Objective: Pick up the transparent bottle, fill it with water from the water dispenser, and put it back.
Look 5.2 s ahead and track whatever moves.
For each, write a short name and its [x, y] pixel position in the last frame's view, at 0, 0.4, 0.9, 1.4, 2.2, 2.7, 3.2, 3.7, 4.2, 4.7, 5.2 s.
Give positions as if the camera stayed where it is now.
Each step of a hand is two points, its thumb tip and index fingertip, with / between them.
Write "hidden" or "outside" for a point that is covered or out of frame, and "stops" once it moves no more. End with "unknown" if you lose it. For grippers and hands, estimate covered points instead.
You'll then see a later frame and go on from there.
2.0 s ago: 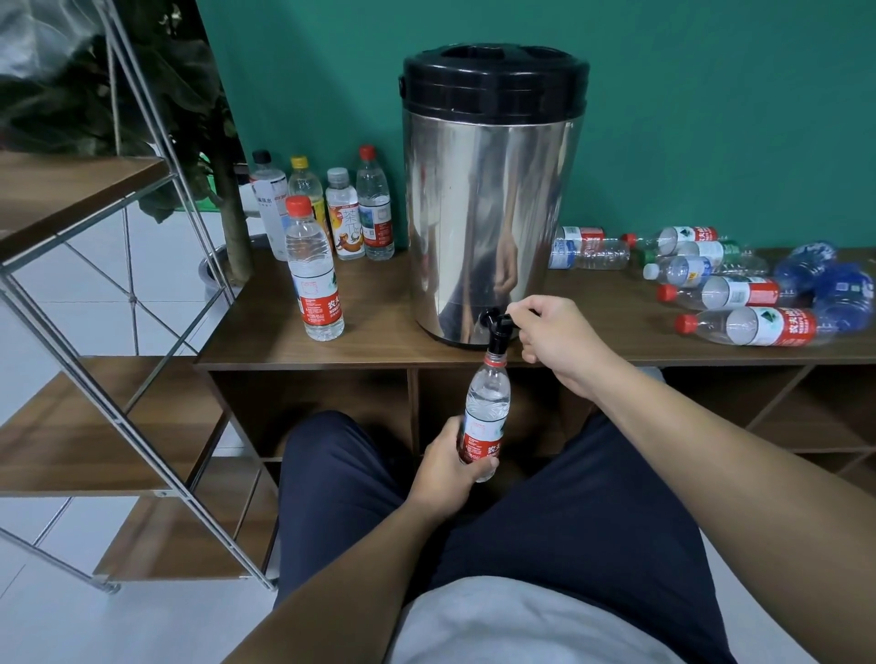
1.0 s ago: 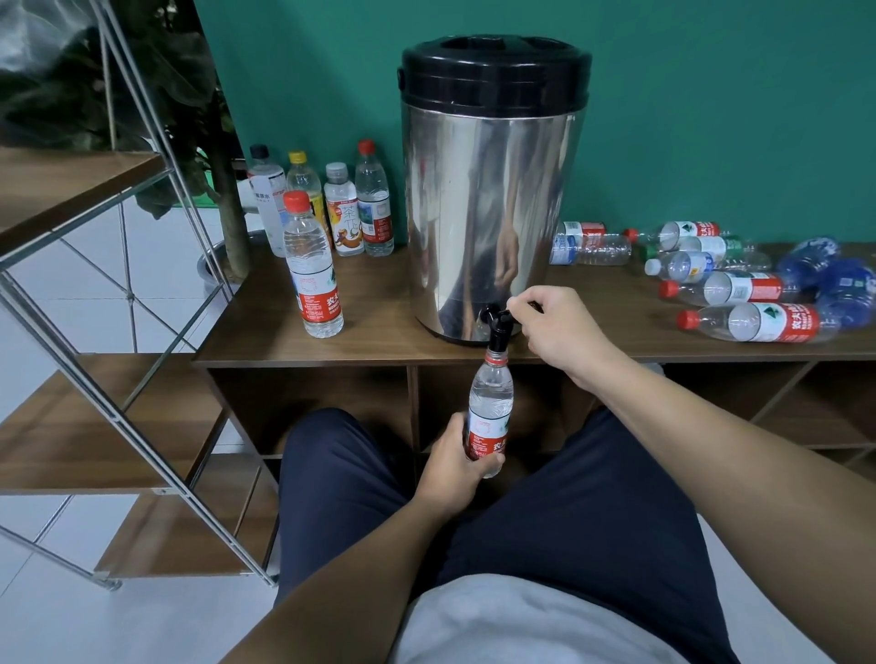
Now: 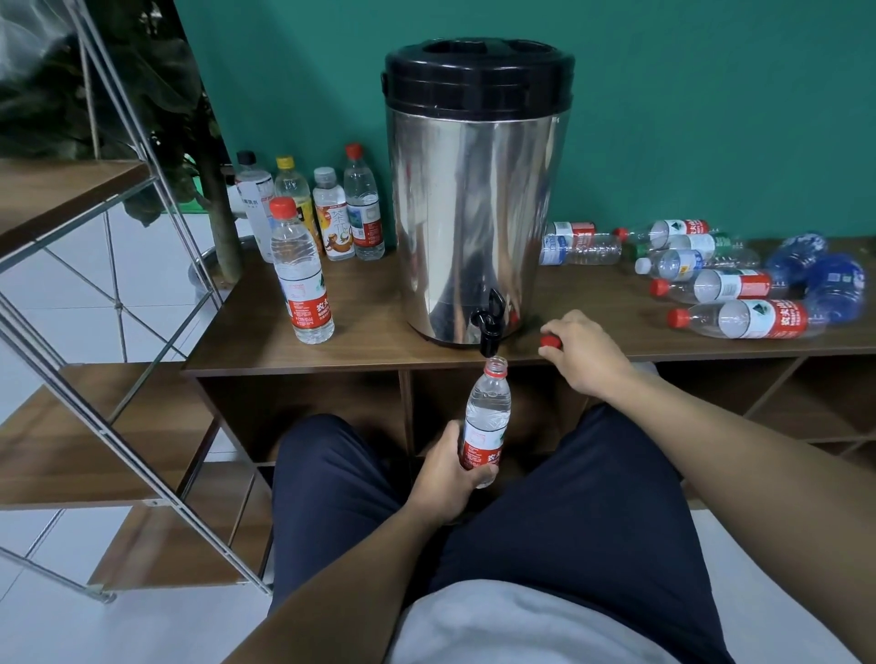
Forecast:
clear bottle with red label: [485, 422] [490, 420] [489, 399] [438, 365] [370, 296] [360, 290] [343, 280] [312, 255] [296, 228] [289, 219] [289, 220]
clear bottle with red label: [301, 272] [301, 272] [301, 272] [301, 272] [301, 272] [301, 272] [294, 272] [267, 244] [255, 219] stops
red bottle cap: [550, 342] [512, 349] [507, 337] [439, 289] [363, 216] [348, 225] [328, 214] [294, 195] [278, 172] [269, 162] [271, 163]
left hand: [496, 469]/[477, 435] [503, 469]/[486, 431] [492, 451]/[478, 401] [447, 419]/[432, 366] [393, 345]/[361, 303] [384, 335]/[355, 301] [308, 310]/[273, 284] [283, 271]/[259, 249] [268, 242]/[248, 227] [264, 250]/[244, 237] [333, 213]/[345, 217]
right hand: [542, 350]/[546, 333] [511, 354]/[507, 347] [508, 345]/[489, 336] [432, 304]/[409, 275] [331, 217]/[379, 223] [332, 283]/[351, 247] [324, 294]/[342, 267] [298, 280]/[315, 253] [283, 247]/[302, 235] [285, 251]/[304, 247] [364, 218]/[340, 229]

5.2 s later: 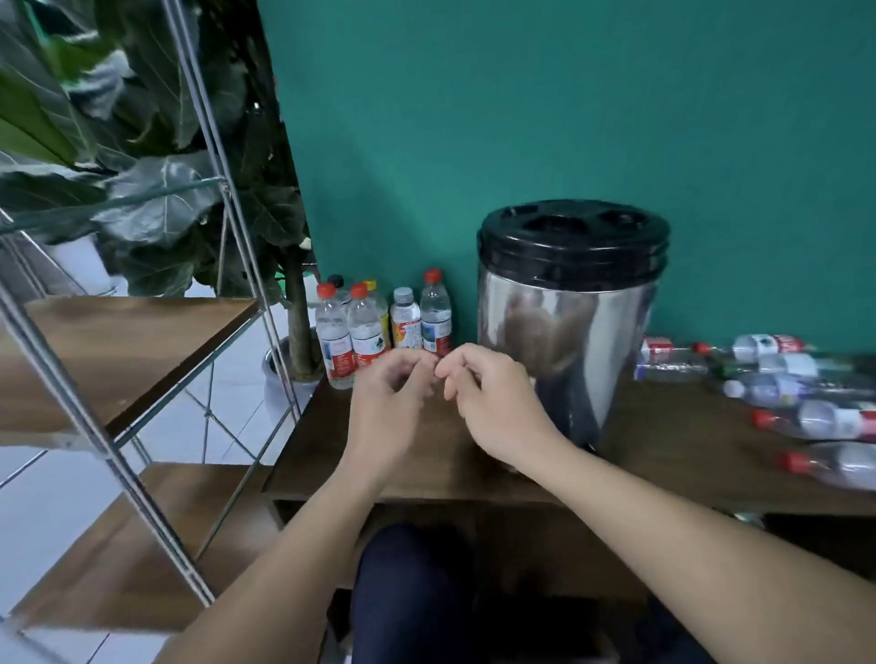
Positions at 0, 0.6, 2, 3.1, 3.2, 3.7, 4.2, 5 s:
clear bottle with blue label: [671, 371] hidden [695, 404] [660, 526] [659, 529] [638, 535] [608, 551] [574, 559]
white bottle cap: hidden hidden [673, 335] hidden hidden [675, 468] [657, 477] hidden
left hand: [430, 364]/[442, 369] [704, 355]/[726, 352] [713, 393]/[684, 384] [669, 576]/[647, 515] [670, 580]/[648, 518] [654, 585]/[634, 529] [622, 602]/[601, 541] [596, 599]/[567, 543]
right hand: [461, 369]/[438, 381] [728, 361]/[723, 366] [743, 373]/[724, 373] [667, 446]/[734, 492] [669, 452]/[725, 490] [671, 466]/[665, 474] [660, 478]/[653, 471] [594, 442]/[597, 473]

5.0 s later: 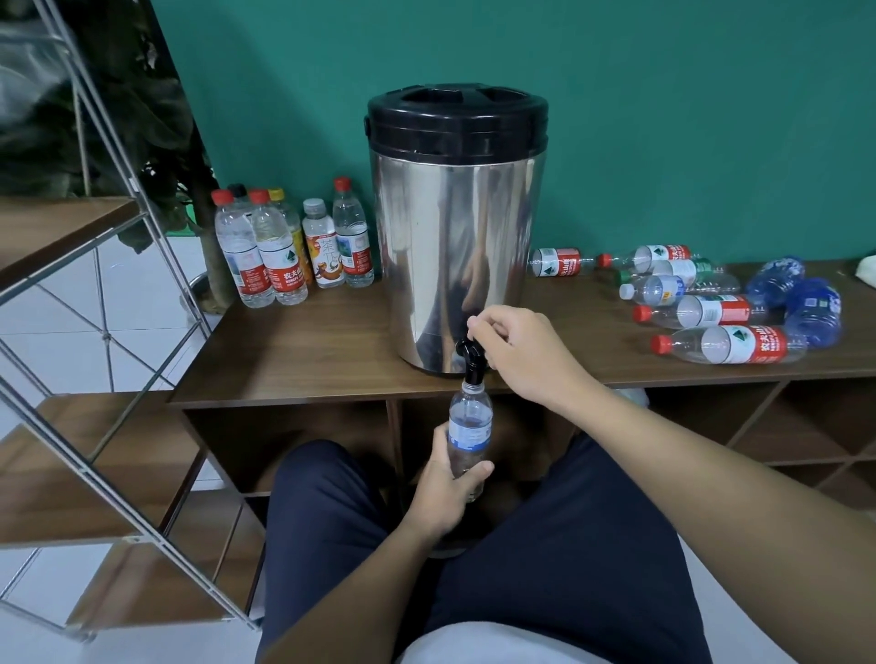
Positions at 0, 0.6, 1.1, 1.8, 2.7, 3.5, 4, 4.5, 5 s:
black dispenser tap lever: [474, 333] [495, 351] stops
left hand: [488, 466]/[466, 425] [483, 486]/[466, 457] [481, 490]/[466, 460] [482, 492]/[472, 453] stops
right hand: [475, 319]/[478, 348] [507, 344]/[487, 354] [466, 443]/[470, 422] [473, 479]/[472, 458] stops

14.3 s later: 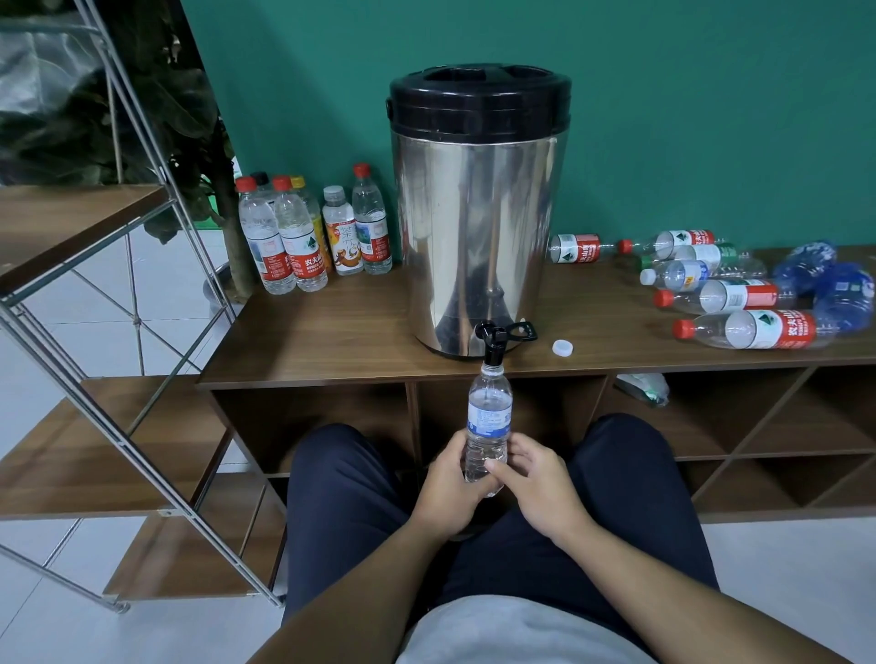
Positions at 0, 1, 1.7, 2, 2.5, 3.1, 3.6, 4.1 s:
right hand: [492, 465]/[488, 439] [491, 466]/[489, 439] [536, 367]/[528, 367] [513, 313]/[501, 324] [507, 320]/[502, 335] stops

